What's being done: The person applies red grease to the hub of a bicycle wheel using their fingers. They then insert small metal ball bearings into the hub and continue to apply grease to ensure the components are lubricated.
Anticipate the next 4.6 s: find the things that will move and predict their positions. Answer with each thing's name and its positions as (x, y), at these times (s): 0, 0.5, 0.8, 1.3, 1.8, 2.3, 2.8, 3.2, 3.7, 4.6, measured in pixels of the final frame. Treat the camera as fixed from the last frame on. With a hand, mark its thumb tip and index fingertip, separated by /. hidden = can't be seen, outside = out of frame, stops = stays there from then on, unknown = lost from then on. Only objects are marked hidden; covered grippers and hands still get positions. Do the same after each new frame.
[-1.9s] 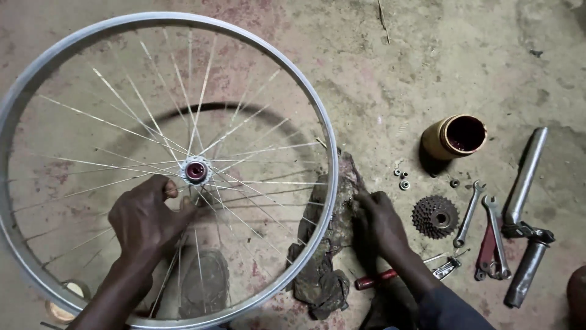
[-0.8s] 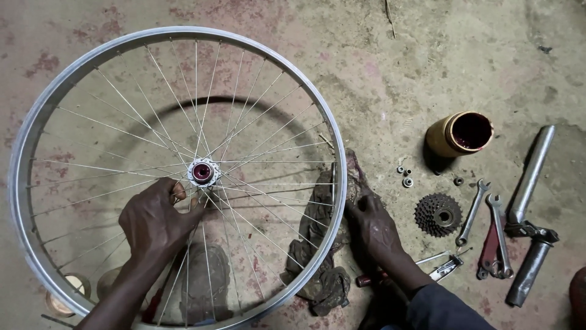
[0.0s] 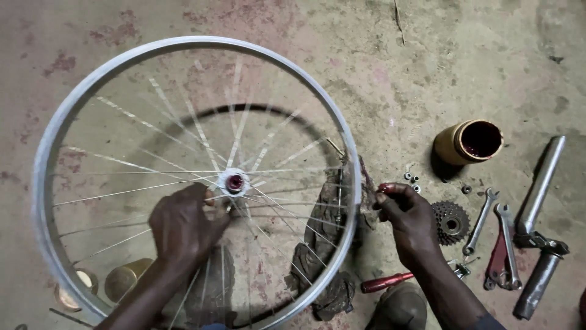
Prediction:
silver spoked bicycle wheel: (233, 182) (290, 208) (293, 213) (294, 215) (294, 212) (255, 179) (205, 173) (207, 174) (210, 178) (214, 182)
left hand: (224, 213)/(208, 206) (302, 241)/(259, 225) (288, 237)/(263, 224) (274, 238)/(264, 226) (268, 235)/(263, 225) (261, 205)/(232, 209) (225, 203)/(205, 216) (221, 204)/(201, 216) (225, 207)/(204, 222) (226, 211)/(205, 223)
right hand: (377, 200)/(383, 194) (310, 232)/(310, 213) (303, 237)/(302, 215) (297, 240)/(300, 216) (291, 251)/(296, 225) (392, 187)/(396, 177) (361, 218)/(358, 203) (357, 219)/(355, 207) (354, 216)/(353, 205) (356, 213)/(358, 206)

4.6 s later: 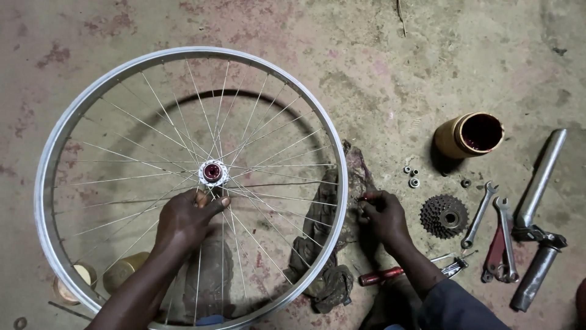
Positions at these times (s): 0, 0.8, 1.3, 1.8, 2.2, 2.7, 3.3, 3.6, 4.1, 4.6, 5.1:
silver spoked bicycle wheel: (212, 172) (286, 195) (291, 200) (293, 201) (292, 202) (291, 200) (293, 203) (294, 203) (290, 191) (314, 195) (312, 200)
left hand: (225, 202)/(203, 215) (290, 228)/(270, 238) (291, 238)/(272, 244) (290, 240)/(274, 246) (293, 237)/(272, 244) (291, 238)/(271, 246) (293, 241)/(274, 247) (293, 240)/(274, 246) (294, 231)/(276, 234) (294, 242)/(293, 227) (291, 217)/(281, 173)
right hand: (359, 207)/(361, 200) (308, 224)/(306, 201) (297, 234)/(293, 202) (294, 234)/(293, 205) (305, 241)/(300, 212) (295, 252)/(295, 200) (317, 212)/(293, 205) (315, 216)/(295, 208) (311, 234)/(322, 217) (352, 210)/(363, 202) (349, 216)/(360, 200)

